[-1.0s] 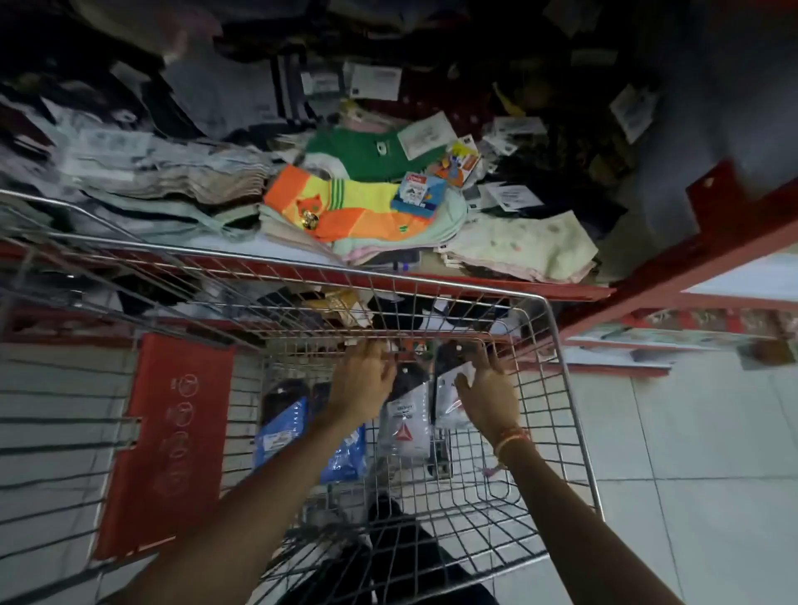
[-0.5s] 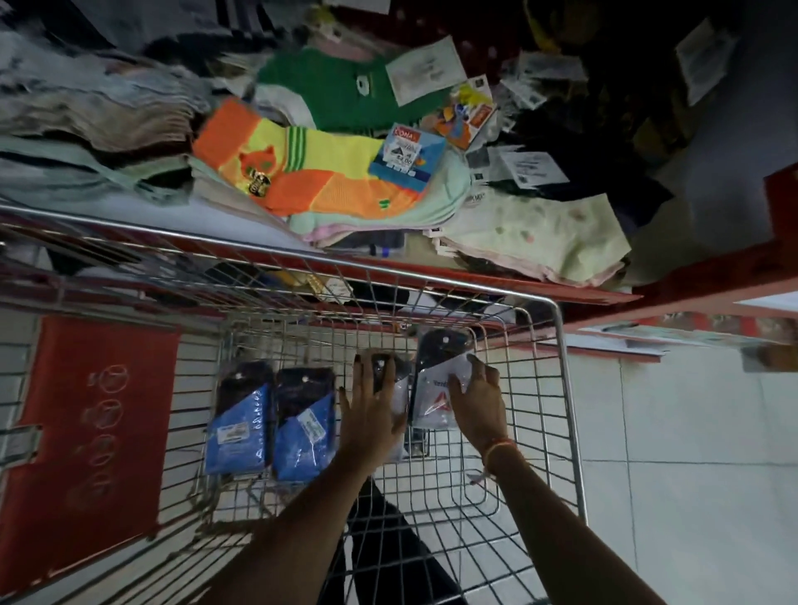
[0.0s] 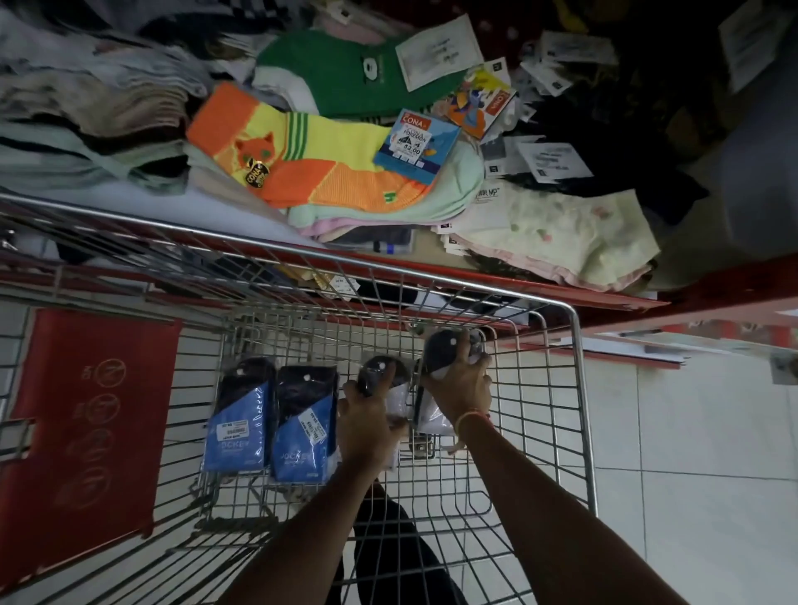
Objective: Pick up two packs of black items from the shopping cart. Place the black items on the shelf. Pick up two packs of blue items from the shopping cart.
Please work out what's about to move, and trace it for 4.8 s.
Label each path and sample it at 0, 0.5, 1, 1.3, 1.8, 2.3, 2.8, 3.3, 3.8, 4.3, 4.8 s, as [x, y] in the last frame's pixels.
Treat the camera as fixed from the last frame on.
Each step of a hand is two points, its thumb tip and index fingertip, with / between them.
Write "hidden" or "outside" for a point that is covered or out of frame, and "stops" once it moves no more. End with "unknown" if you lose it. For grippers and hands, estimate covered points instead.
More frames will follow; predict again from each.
black and grey Reebok sock pack: [384, 405] [356, 393] [326, 226] hidden hidden hidden hidden hidden hidden hidden hidden
black and grey Reebok sock pack: [446, 383] [446, 403] [547, 274] hidden hidden hidden hidden hidden hidden hidden hidden
blue Jockey sock pack: [241, 418] [241, 418] [241, 418] [241, 418] [241, 418] [241, 418] [241, 418] [241, 418] [245, 416] [252, 429] [254, 432]
blue Jockey sock pack with hook: [304, 424] [304, 424] [304, 424] [304, 424] [304, 424] [304, 424] [304, 424] [304, 424] [296, 421] [325, 428] [335, 431]
left hand: [408, 418]/[385, 360] [389, 422]/[356, 345] [380, 313]/[239, 33] unknown
right hand: [414, 372]/[466, 330] [415, 408]/[485, 340] [469, 318]/[789, 110] unknown

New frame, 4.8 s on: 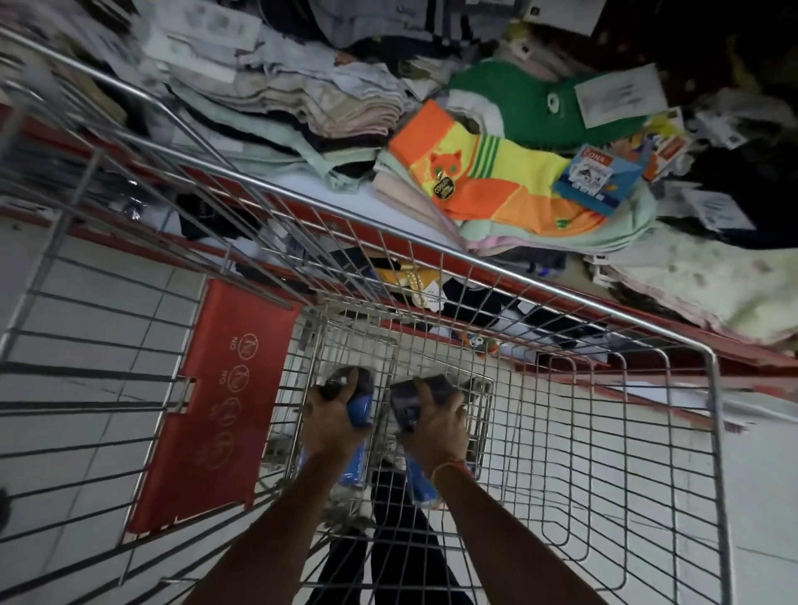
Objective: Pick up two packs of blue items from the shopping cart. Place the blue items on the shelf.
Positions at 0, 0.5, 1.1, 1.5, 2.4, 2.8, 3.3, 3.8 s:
blue Jockey sock pack: [347, 424] [338, 375] hidden hidden hidden hidden hidden hidden
blue Jockey sock pack with hook: [425, 437] [470, 429] hidden hidden hidden hidden hidden hidden
left hand: [374, 422]/[350, 367] [383, 368]/[345, 272] unknown
right hand: [401, 435]/[418, 376] [419, 395]/[489, 308] unknown

